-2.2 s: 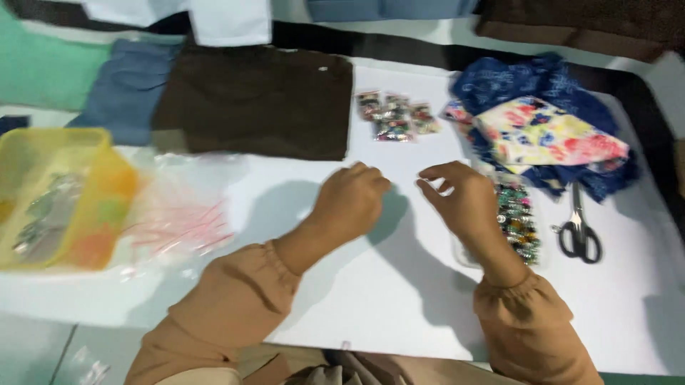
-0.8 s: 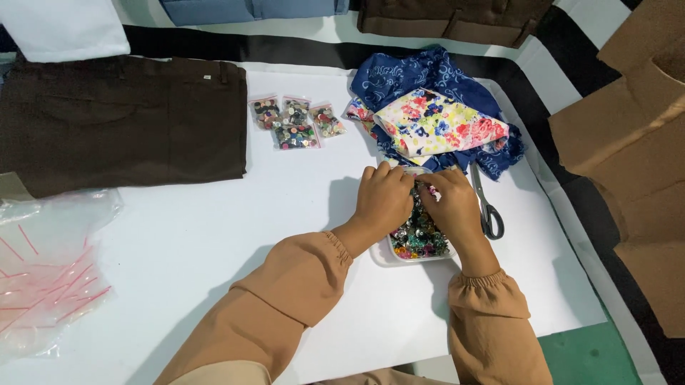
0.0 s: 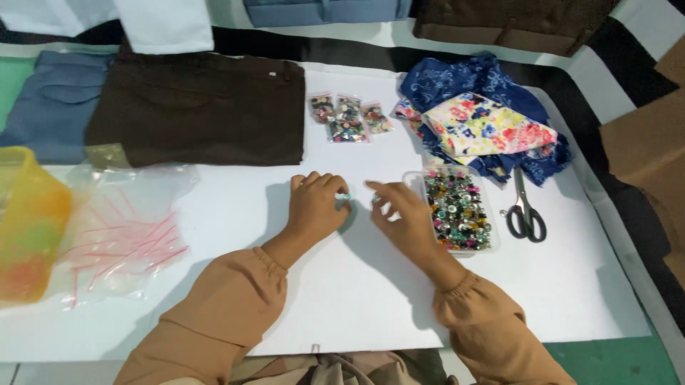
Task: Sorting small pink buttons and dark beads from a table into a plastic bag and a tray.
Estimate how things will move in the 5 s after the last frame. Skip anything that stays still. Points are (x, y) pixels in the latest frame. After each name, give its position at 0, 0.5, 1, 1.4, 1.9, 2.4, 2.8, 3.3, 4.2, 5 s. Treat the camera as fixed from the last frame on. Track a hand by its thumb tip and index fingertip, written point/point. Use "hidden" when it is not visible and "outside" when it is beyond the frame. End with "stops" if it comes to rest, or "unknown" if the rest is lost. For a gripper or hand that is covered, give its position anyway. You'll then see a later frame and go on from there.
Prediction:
teal button: (341, 197) (314, 197) (324, 196) (334, 196) stops
teal button: hidden (323, 196) (332, 196) (341, 196) stops
teal button: hidden hidden hidden hidden hidden hidden (399, 196) (312, 201) hidden (317, 202)
left hand: (344, 206)/(343, 195) (316, 201)/(316, 192) (335, 202)/(341, 187) (428, 227)/(433, 219) (434, 219)/(438, 209) (442, 216)/(443, 210) (397, 200)/(397, 194) (312, 205)/(312, 195) (343, 205)/(349, 197) (444, 187)/(444, 181)
right hand: (378, 205)/(367, 186) (336, 200)/(324, 181) (367, 192)/(358, 176) (479, 207)/(480, 194) (464, 222)/(461, 209) (465, 217)/(463, 213) (471, 206)/(469, 204) (340, 214)/(336, 208) (400, 174)/(400, 160) (467, 189)/(459, 180)

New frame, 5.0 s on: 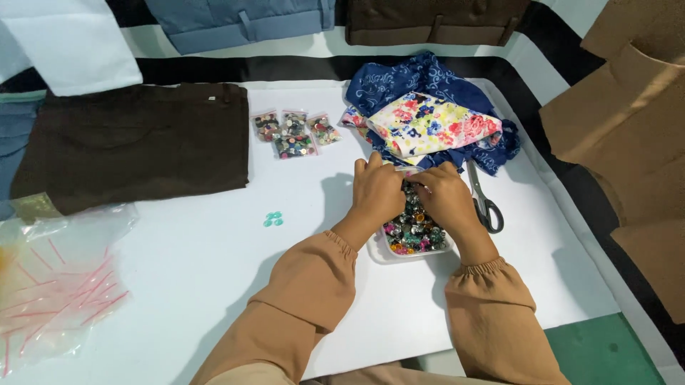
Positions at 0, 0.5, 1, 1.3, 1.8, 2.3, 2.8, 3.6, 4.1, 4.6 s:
teal button: hidden (406, 180) (373, 205) (286, 233) (266, 233) stops
teal button: hidden hidden hidden hidden hidden hidden hidden hidden (387, 233) (268, 249)
left hand: (397, 191)/(396, 185) (403, 184)/(407, 176) (371, 212)/(372, 202) (285, 239)/(287, 230) (269, 238)/(270, 229) (263, 232)/(267, 222) (376, 249)/(382, 242) (402, 237)/(403, 232) (388, 234)/(387, 230) (259, 259)/(258, 255)
right hand: (421, 189)/(411, 181) (416, 187)/(412, 181) (409, 182)/(400, 181) (312, 232)/(308, 226) (280, 237)/(280, 231) (286, 235)/(282, 229) (408, 234)/(401, 227) (421, 247)/(417, 235) (416, 227)/(416, 220) (304, 240)/(293, 234)

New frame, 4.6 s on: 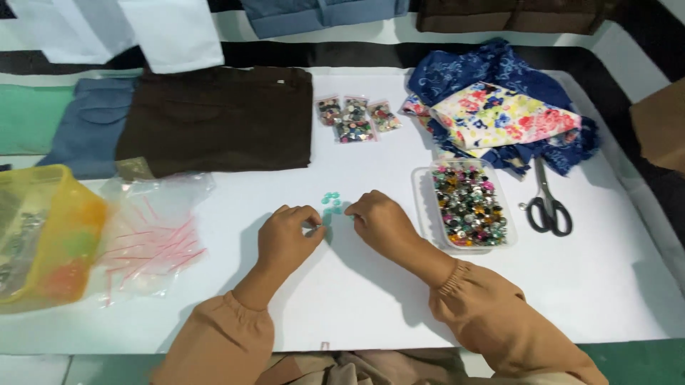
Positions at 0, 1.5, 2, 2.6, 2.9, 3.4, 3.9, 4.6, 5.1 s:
small clear zip bag: hidden hidden hidden hidden (155, 204) (208, 162) (271, 164) (287, 179) (305, 182)
teal button: (347, 213) (330, 213) (330, 213) (330, 213) (330, 213) (330, 213) (330, 213) hidden hidden
left hand: (317, 231)/(317, 227) (155, 240)/(131, 199) (183, 244)/(136, 193) (177, 242)/(120, 192) (161, 223)/(110, 193) (226, 161)/(225, 156) (285, 162)/(280, 157) (287, 174)/(288, 164) (313, 194)/(303, 160)
right hand: (358, 218)/(349, 211) (177, 230)/(158, 216) (178, 220)/(166, 204) (170, 213)/(172, 209) (166, 197)/(163, 195) (231, 158)/(226, 160) (296, 152)/(293, 139) (287, 177)/(291, 174) (312, 182)/(306, 176)

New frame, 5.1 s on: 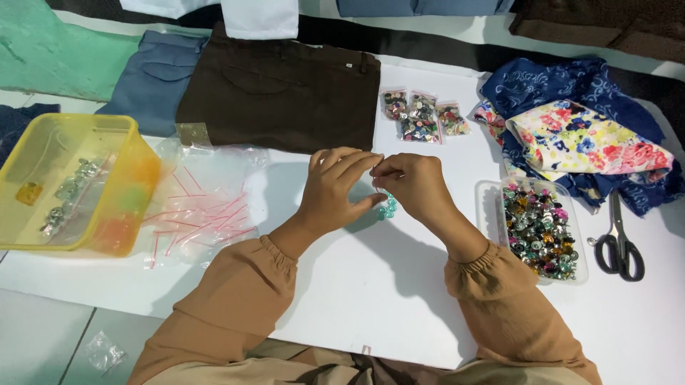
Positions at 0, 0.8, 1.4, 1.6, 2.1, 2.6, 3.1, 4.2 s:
small clear zip bag: (375, 180) (353, 156) (355, 158) (356, 158) (359, 161) (369, 179) (352, 161) (351, 170)
left hand: (379, 194)/(382, 157) (365, 168)/(348, 136) (367, 172)/(352, 140) (369, 172)/(353, 140) (370, 175)/(357, 143) (383, 194)/(377, 164) (366, 170)/(352, 150) (369, 175)/(358, 156)
right hand: (380, 180)/(375, 173) (391, 215)/(385, 209) (385, 218)/(379, 212) (385, 218)/(380, 213) (380, 212)/(374, 207) (380, 180)/(376, 174) (394, 193)/(388, 189) (385, 199)/(380, 187)

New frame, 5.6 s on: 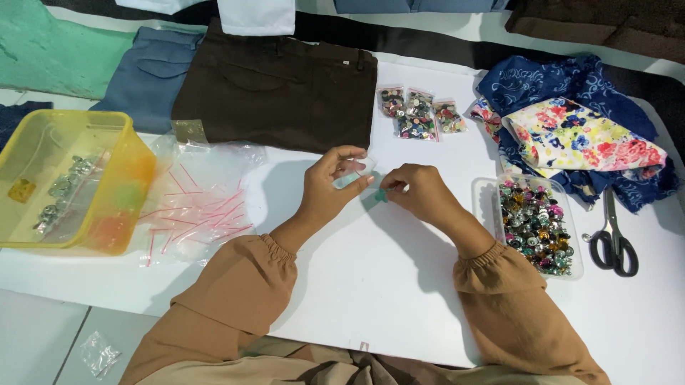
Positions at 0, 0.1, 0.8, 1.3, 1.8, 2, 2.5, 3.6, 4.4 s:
small clear zip bag: (354, 174) (356, 176) (362, 180) (357, 176) (354, 171) (351, 170) (360, 176) (372, 187) (144, 201)
left hand: (372, 179)/(361, 153) (372, 182)/(362, 157) (381, 190)/(372, 162) (370, 182)/(360, 154) (370, 179)/(358, 152) (369, 177)/(357, 151) (376, 185)/(366, 155) (380, 204)/(382, 178) (100, 186)/(95, 184)
right hand: (390, 193)/(383, 182) (386, 199)/(380, 191) (388, 176)/(385, 167) (392, 181)/(383, 170) (386, 192)/(378, 185) (378, 201)/(371, 193) (397, 172)/(392, 166) (383, 184)/(384, 176) (168, 204)/(172, 198)

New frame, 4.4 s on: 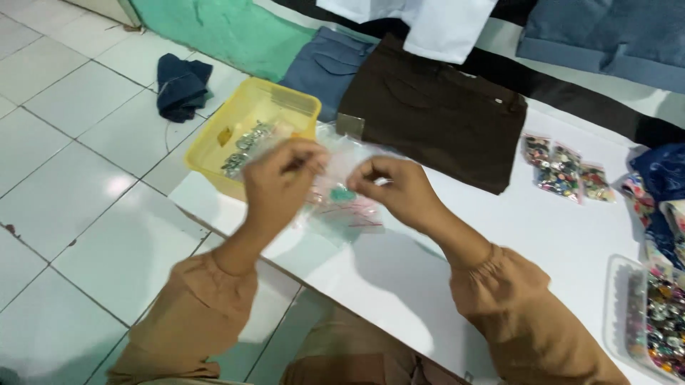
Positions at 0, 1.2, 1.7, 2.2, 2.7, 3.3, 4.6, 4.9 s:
small clear zip bag: (340, 176) (267, 152) hidden hidden hidden hidden hidden hidden
left hand: (325, 156)/(323, 153) (250, 147)/(254, 134) (477, 199)/(498, 190) (661, 323)/(670, 317) (652, 326)/(664, 316) (663, 311)/(669, 312) (647, 310)/(660, 311) (669, 317)/(684, 310)
right hand: (349, 184)/(351, 180) (292, 139)/(282, 131) (480, 260)/(473, 243) outside (683, 336)/(684, 320) outside outside outside

